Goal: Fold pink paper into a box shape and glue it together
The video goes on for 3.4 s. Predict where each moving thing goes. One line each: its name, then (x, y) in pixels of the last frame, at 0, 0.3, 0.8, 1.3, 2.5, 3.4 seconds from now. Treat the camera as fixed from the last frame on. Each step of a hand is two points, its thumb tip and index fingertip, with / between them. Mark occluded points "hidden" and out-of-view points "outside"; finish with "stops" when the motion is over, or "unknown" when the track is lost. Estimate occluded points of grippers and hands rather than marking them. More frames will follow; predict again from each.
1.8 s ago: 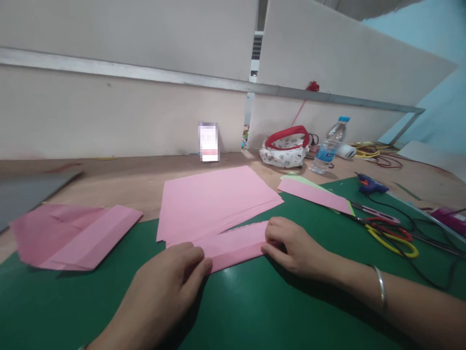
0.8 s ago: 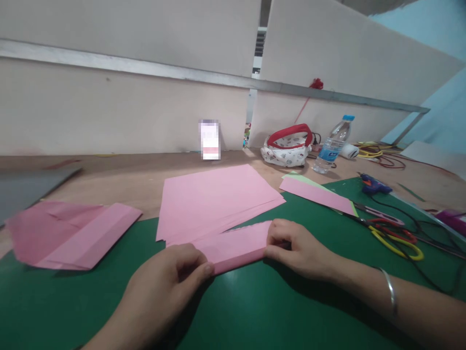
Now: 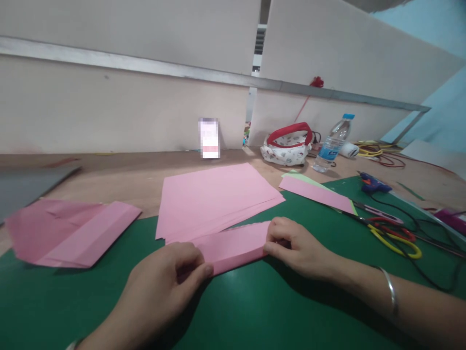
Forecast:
left hand: (212, 263)/(193, 285) (211, 260)/(189, 286) (213, 260)/(189, 285) (212, 261)/(183, 285) (210, 266)/(184, 292) (214, 267)/(210, 271)
right hand: (266, 245)/(274, 254) (266, 246)/(274, 254) (265, 249)/(276, 255) (267, 250)/(277, 257) (270, 255)/(283, 250) (270, 249)/(283, 250)

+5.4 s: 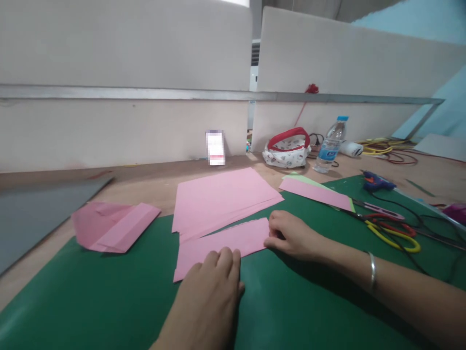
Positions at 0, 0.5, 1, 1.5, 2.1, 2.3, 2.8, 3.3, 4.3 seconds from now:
right hand: (266, 241)/(277, 241) (263, 235)/(273, 237) (263, 238)/(271, 235) (263, 235)/(271, 240) (253, 273)/(253, 254) (263, 284)/(269, 257) (270, 264)/(276, 254) (270, 244)/(268, 249) (264, 239)/(270, 239)

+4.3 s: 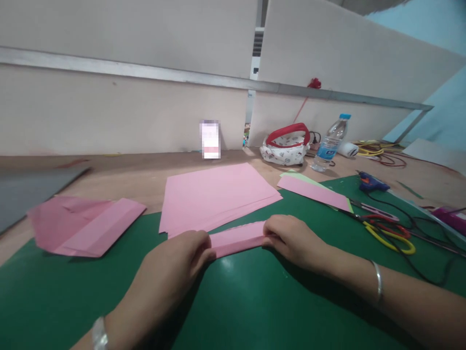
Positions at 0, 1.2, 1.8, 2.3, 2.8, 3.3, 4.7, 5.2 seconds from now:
left hand: (211, 248)/(205, 258) (216, 269)/(236, 256) (224, 269)/(237, 260) (160, 306)/(169, 324) (209, 260)/(213, 271) (203, 259)/(210, 269) (219, 269)/(236, 255) (173, 293)/(188, 300)
right hand: (263, 240)/(269, 241) (282, 249)/(282, 254) (265, 256)/(258, 251) (265, 250)/(256, 248) (265, 244)/(256, 245) (266, 242)/(262, 246) (262, 244)/(241, 243) (281, 238)/(281, 246)

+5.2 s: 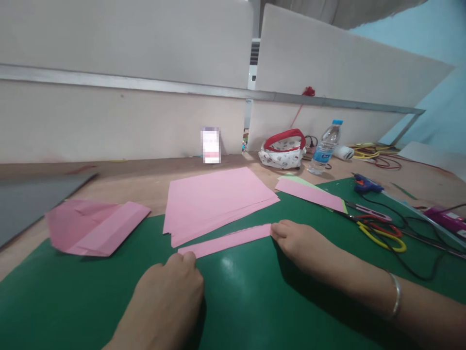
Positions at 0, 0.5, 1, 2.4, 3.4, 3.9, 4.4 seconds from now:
pink paper strip: (229, 241) (228, 238) (229, 241) (236, 232) (240, 289) (262, 294) (248, 317)
right hand: (277, 238)/(277, 246) (274, 232)/(274, 241) (266, 231)/(269, 239) (264, 227)/(262, 232) (258, 266)/(260, 256) (269, 289)/(275, 297) (269, 279)/(273, 285)

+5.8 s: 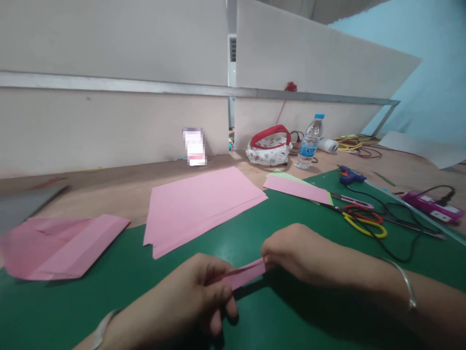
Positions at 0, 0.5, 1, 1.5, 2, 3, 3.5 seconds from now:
pink paper strip: (241, 277) (251, 271) (256, 280) (247, 290) (246, 298) (241, 271) (236, 258)
left hand: (245, 290)/(243, 308) (246, 268)/(244, 269) (243, 281)/(247, 295) (253, 277)/(240, 321) (236, 298)/(240, 323) (229, 270)/(224, 300) (213, 266)/(207, 288)
right hand: (268, 264)/(272, 276) (256, 260)/(269, 278) (257, 279)/(265, 297) (260, 290)/(279, 300) (262, 294)/(276, 313) (267, 271)/(275, 277) (271, 254)/(283, 269)

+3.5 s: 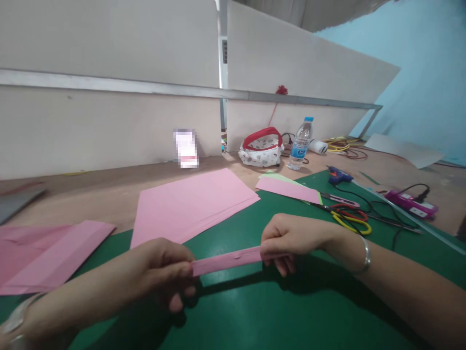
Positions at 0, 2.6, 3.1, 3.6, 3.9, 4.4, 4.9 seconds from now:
pink paper strip: (226, 261) (233, 301) (238, 302) (246, 305) (244, 302) (256, 304) (264, 313)
black pen: (397, 225) hidden (357, 308) (307, 317) (309, 310) (323, 299) (327, 293)
left hand: (202, 270)/(196, 293) (216, 285)/(219, 303) (220, 288)/(225, 296) (240, 290)/(240, 295) (228, 298)/(230, 305) (245, 324)/(238, 337) (258, 313)/(256, 340)

